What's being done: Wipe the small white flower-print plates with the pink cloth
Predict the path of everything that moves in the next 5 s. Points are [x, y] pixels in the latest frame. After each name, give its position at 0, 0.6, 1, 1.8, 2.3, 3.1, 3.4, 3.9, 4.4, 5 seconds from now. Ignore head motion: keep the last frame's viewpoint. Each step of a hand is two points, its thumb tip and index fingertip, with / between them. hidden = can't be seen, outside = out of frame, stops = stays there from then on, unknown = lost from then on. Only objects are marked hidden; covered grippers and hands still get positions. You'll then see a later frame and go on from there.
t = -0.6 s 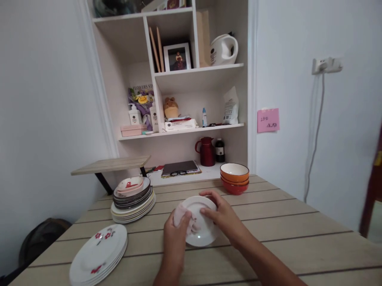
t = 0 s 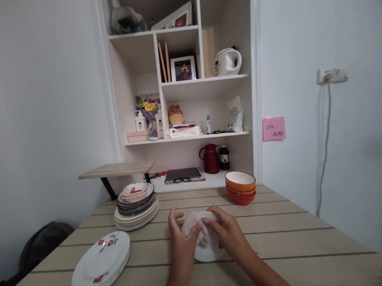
small white flower-print plate: [204, 236] [205, 236] [203, 232] [205, 227] [203, 230] [202, 230] [204, 221] [203, 227] [202, 228] [205, 219]
pale pink cloth: [193, 226] [195, 228] [192, 224] [192, 224] [192, 225] [193, 225] [191, 224] [191, 223] [194, 222] [195, 211]
left hand: [195, 221]/[177, 206] [203, 224]/[199, 222] [198, 220]/[196, 219] [199, 223]/[195, 219] [195, 222]/[186, 216] [201, 220]/[199, 217] [197, 218]/[198, 216] [198, 221]/[196, 219] [202, 220]/[198, 216] [198, 219]/[197, 216]
right hand: [204, 219]/[206, 223] [206, 220]/[206, 224] [207, 215]/[206, 217] [208, 217]/[209, 205] [207, 218]/[208, 220] [207, 216]/[207, 218] [211, 209]/[210, 205] [205, 219]/[205, 203] [205, 215]/[204, 217] [211, 206]/[212, 206]

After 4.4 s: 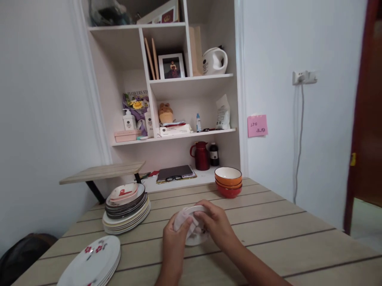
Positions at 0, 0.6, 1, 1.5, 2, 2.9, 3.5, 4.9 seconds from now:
small white flower-print plate: [193, 225] [196, 216] [204, 210] [197, 222] [195, 228] [192, 218] [193, 223] [192, 214]
pale pink cloth: [185, 220] [186, 209] [192, 202] [190, 222] [187, 225] [181, 220] [187, 226] [181, 224]
left hand: [193, 217]/[189, 213] [189, 216]/[188, 214] [196, 225]/[176, 203] [185, 218]/[178, 207] [191, 222]/[191, 221] [184, 213]/[184, 212] [191, 223]/[190, 215] [184, 214]/[184, 214]
right hand: [196, 212]/[194, 214] [202, 203]/[202, 202] [210, 197]/[210, 197] [203, 208]/[201, 208] [197, 216]/[196, 219] [199, 208]/[200, 204] [195, 219]/[188, 217] [203, 203]/[201, 201]

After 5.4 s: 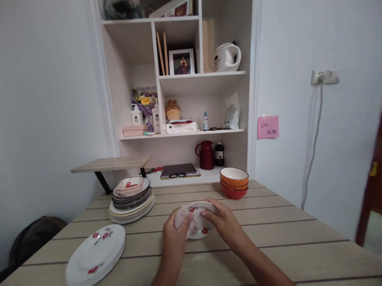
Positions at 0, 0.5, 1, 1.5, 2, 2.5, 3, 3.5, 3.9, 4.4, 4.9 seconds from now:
small white flower-print plate: [197, 220] [198, 209] [199, 218] [197, 222] [198, 211] [195, 215] [199, 224] [196, 216] [194, 218] [195, 224] [191, 223]
left hand: [191, 214]/[189, 210] [190, 211]/[190, 209] [190, 215]/[189, 212] [191, 217]/[188, 212] [188, 212]/[186, 209] [187, 212]/[185, 210] [196, 219]/[193, 214] [190, 211]/[189, 212] [185, 211]/[184, 212] [187, 213]/[186, 214] [183, 212]/[181, 214]
right hand: [202, 212]/[201, 212] [204, 205]/[202, 196] [204, 213]/[203, 200] [201, 212]/[203, 217] [206, 202]/[201, 201] [203, 208]/[205, 196] [200, 214]/[200, 217] [205, 205]/[202, 201] [199, 210]/[198, 202] [201, 210]/[201, 202] [204, 213]/[197, 201]

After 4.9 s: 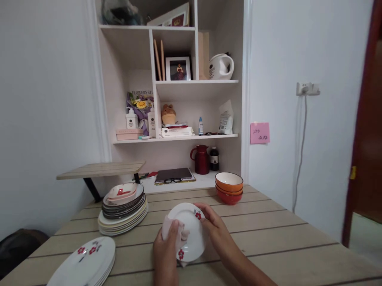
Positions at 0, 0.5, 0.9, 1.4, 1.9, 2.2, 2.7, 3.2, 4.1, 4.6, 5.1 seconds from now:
small white flower-print plate: [186, 232] [186, 231] [186, 231] [186, 231] [187, 232] [194, 237] [194, 238] [193, 228] [190, 231] [191, 230] [193, 219]
pale pink cloth: [172, 230] [172, 230] [172, 230] [172, 230] [173, 230] [182, 233] [182, 230] [179, 231] [186, 233] [179, 228] [181, 233]
left hand: [177, 221]/[176, 222] [177, 221]/[175, 224] [177, 220]/[174, 223] [178, 221]/[176, 224] [180, 221]/[177, 223] [190, 225]/[187, 227] [190, 223]/[188, 226] [184, 222]/[186, 224] [192, 231]/[189, 226] [189, 223]/[186, 222] [187, 223]/[187, 222]
right hand: [199, 221]/[193, 208] [198, 217]/[193, 208] [198, 214]/[194, 208] [199, 213]/[195, 208] [200, 212]/[197, 211] [198, 226]/[198, 223] [198, 221]/[201, 224] [200, 213]/[198, 212] [197, 224]/[194, 227] [198, 217]/[198, 219] [203, 211]/[201, 207]

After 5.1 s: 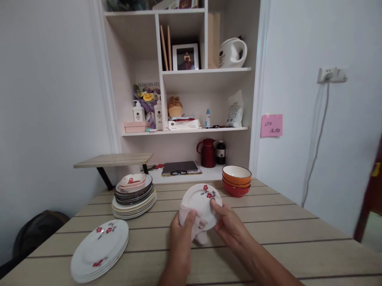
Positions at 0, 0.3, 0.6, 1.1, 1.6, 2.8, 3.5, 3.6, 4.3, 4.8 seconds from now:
small white flower-print plate: [201, 207] [202, 209] [200, 214] [200, 213] [200, 217] [199, 213] [203, 225] [203, 225] [200, 217] [201, 221]
pale pink cloth: [189, 219] [190, 217] [193, 218] [189, 212] [188, 217] [186, 213] [191, 218] [190, 217] [187, 216] [191, 217]
right hand: [211, 200]/[209, 196] [211, 207]/[207, 201] [207, 212]/[199, 210] [208, 203]/[207, 200] [205, 209]/[205, 202] [208, 202]/[208, 199] [206, 208]/[206, 207] [207, 207]/[207, 206] [205, 206]/[207, 202] [204, 209]/[207, 214]

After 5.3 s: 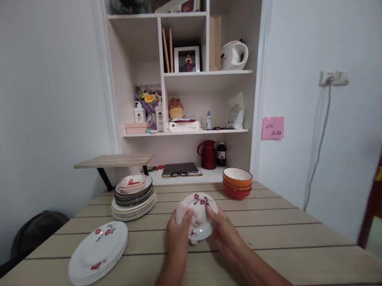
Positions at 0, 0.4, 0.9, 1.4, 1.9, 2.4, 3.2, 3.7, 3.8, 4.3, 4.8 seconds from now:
small white flower-print plate: [198, 216] [197, 218] [200, 224] [200, 214] [200, 215] [200, 224] [200, 219] [200, 227] [198, 227] [198, 228] [197, 214]
pale pink cloth: [186, 216] [185, 219] [193, 221] [187, 217] [189, 220] [191, 218] [187, 219] [193, 220] [191, 219] [190, 218] [184, 216]
left hand: [191, 210]/[190, 211] [190, 212]/[188, 214] [199, 217]/[194, 213] [194, 210]/[193, 213] [194, 216]/[190, 212] [197, 216]/[193, 213] [194, 215]/[191, 214] [199, 218]/[194, 217] [198, 216]/[193, 215] [196, 215]/[192, 215] [190, 210]/[190, 213]
right hand: [206, 206]/[202, 202] [202, 212]/[201, 202] [205, 211]/[203, 215] [210, 203]/[210, 202] [209, 212]/[206, 207] [206, 211]/[208, 215] [205, 211]/[206, 201] [203, 214]/[201, 215] [203, 213]/[202, 214] [203, 213]/[206, 215] [207, 207]/[207, 204]

